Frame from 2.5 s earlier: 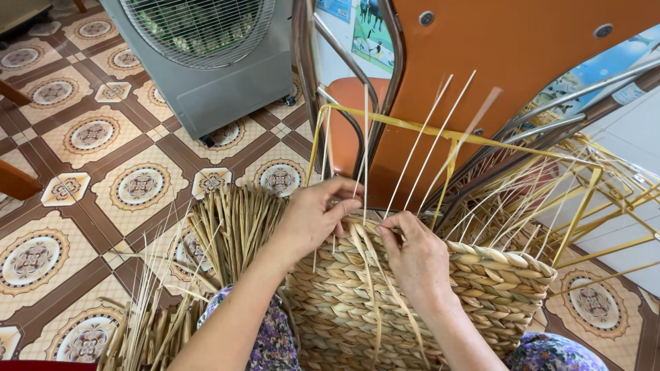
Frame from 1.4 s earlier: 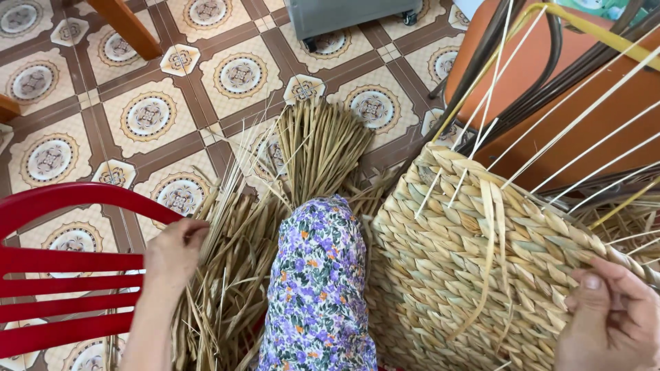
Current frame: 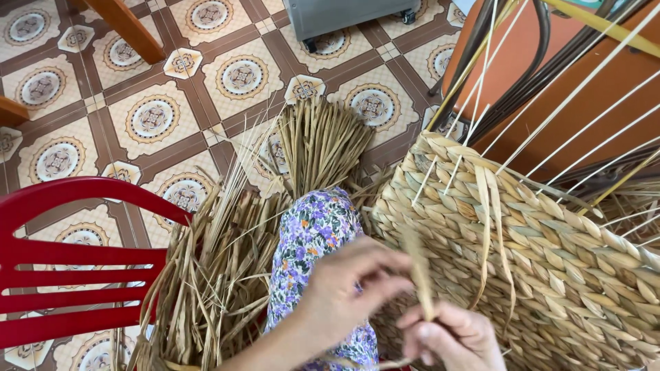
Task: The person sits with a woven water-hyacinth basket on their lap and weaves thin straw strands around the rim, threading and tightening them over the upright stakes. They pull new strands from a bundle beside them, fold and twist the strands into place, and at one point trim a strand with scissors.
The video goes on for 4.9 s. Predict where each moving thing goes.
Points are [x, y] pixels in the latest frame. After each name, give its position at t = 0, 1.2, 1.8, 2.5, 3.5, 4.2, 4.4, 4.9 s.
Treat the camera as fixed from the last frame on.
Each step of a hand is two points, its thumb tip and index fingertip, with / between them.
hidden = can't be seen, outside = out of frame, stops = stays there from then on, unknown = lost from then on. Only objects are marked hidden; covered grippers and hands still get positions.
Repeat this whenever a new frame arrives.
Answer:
dried water-hyacinth strand: [423, 294] [410, 284] [514, 294] [506, 304] [511, 306] [484, 295] [488, 301] [561, 340]
left hand: [402, 279]/[404, 264] [469, 230]/[473, 238] [490, 330]/[495, 338] [524, 275]/[516, 266] [525, 264]/[510, 258] [537, 264]/[536, 261] [551, 261]/[546, 256] [606, 314]/[590, 315]
right hand: [418, 332]/[410, 322] outside/[510, 336] [510, 296]/[465, 278] [555, 280]/[543, 265] [517, 276]/[520, 264] [561, 270]/[566, 257] [563, 271]/[569, 248] [617, 275]/[604, 260]

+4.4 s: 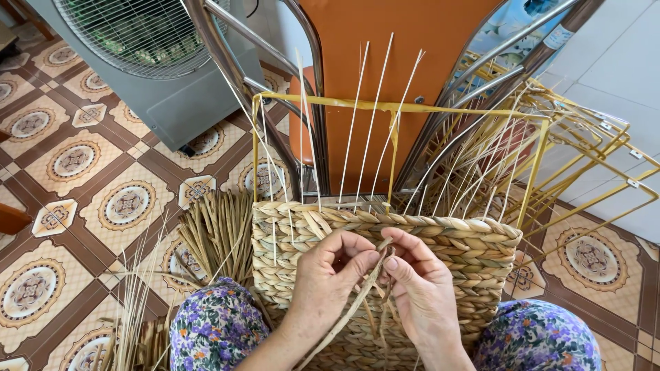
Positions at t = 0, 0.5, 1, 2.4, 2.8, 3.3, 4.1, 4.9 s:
dried water-hyacinth strand: [349, 311] [414, 314] hidden hidden hidden hidden hidden hidden
left hand: [373, 256]/[373, 253] [425, 278]/[428, 281] [322, 207]/[318, 199] [329, 201]/[334, 196] [340, 204]/[337, 206] [340, 202]/[339, 203] [328, 194]/[331, 184] [348, 200]/[351, 204]
right hand: [393, 258]/[391, 237] [428, 242]/[416, 235] unknown

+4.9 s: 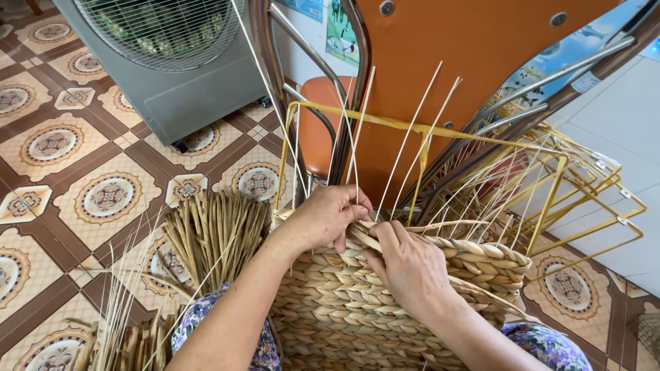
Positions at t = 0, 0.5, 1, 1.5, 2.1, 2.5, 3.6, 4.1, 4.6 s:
left hand: [363, 211]/[365, 214] [360, 209]/[363, 210] [361, 210]/[363, 223] [352, 214]/[363, 223] [348, 213]/[363, 223] [365, 223]/[369, 229] [368, 228]/[371, 226] [381, 232]/[385, 226] [378, 219]/[371, 207]
right hand: [364, 254]/[380, 234] [368, 254]/[381, 237] [394, 232]/[377, 220] [395, 218]/[395, 208] [389, 238]/[391, 229] [406, 213]/[397, 205] [417, 208]/[411, 203] [407, 244]/[414, 223] [379, 270]/[391, 259]

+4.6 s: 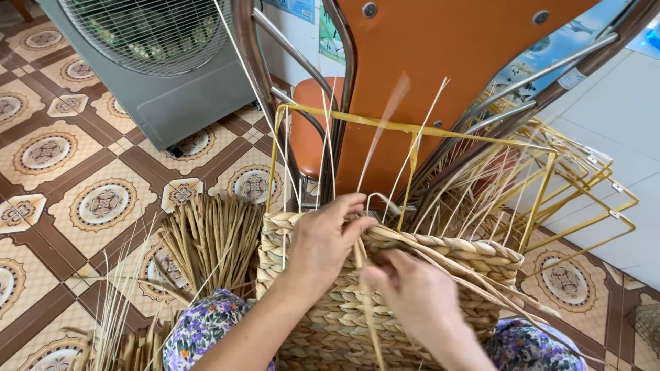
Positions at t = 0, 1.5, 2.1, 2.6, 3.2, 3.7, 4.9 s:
left hand: [368, 218]/[362, 206] [369, 212]/[368, 210] [382, 221]/[378, 223] [386, 231]/[388, 227] [377, 213]/[372, 204] [403, 235]/[399, 237] [386, 225]/[387, 230]
right hand: [371, 270]/[383, 258] [375, 260]/[370, 250] [420, 230]/[399, 217] [405, 241]/[415, 215] [427, 262]/[435, 240] [428, 234]/[432, 213] [421, 203]/[417, 180]

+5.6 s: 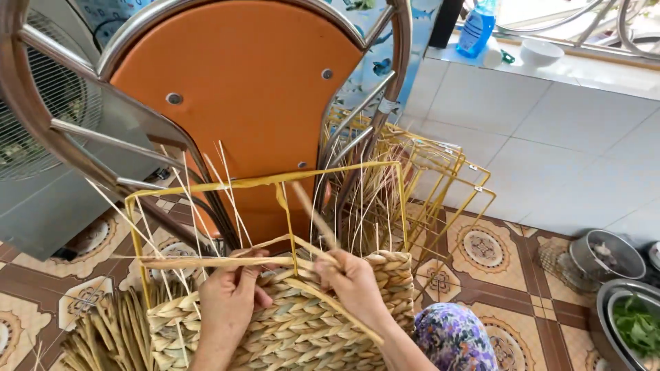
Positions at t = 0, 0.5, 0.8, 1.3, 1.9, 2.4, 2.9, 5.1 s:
woven water-hyacinth basket on a yellow frame: [289, 319] [295, 336] [298, 346] [297, 344] [295, 344] [291, 346] [296, 347] [298, 348]
left hand: [259, 260]/[264, 256] [247, 261]/[256, 257] [246, 263]/[253, 261] [279, 279]/[281, 271] [300, 277]/[296, 277] [290, 270]/[292, 271] [308, 270]/[313, 264] outside
right hand: [319, 271]/[317, 272] [356, 262]/[347, 271] [348, 297]/[342, 287] [371, 303]/[362, 294] [363, 221]/[337, 245] [307, 274]/[306, 272] [325, 279]/[333, 270] unknown

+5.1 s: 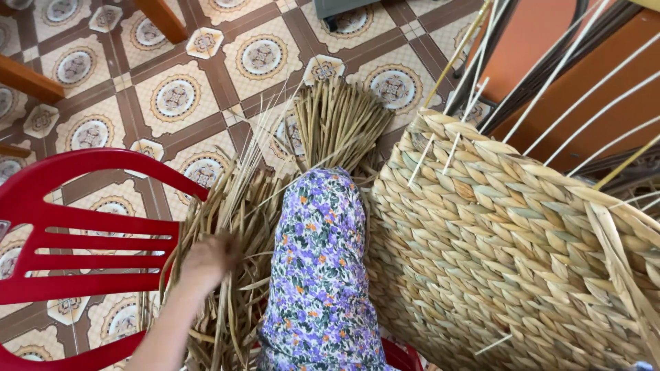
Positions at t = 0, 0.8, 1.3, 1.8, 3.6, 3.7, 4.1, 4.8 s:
woven water-hyacinth basket on a yellow frame: [505, 263] [505, 263] [505, 263] [505, 263] [505, 263] [505, 263] [512, 276] [513, 274]
dried water-hyacinth strand: hidden [160, 170] [452, 284] [505, 294] hidden hidden outside outside
left hand: [243, 251]/[234, 244] [154, 100]/[181, 107] [376, 218]/[383, 207] [230, 233]/[227, 223] [278, 276]/[289, 268] [356, 252]/[367, 239] [636, 241]/[635, 218] [632, 247]/[629, 239]

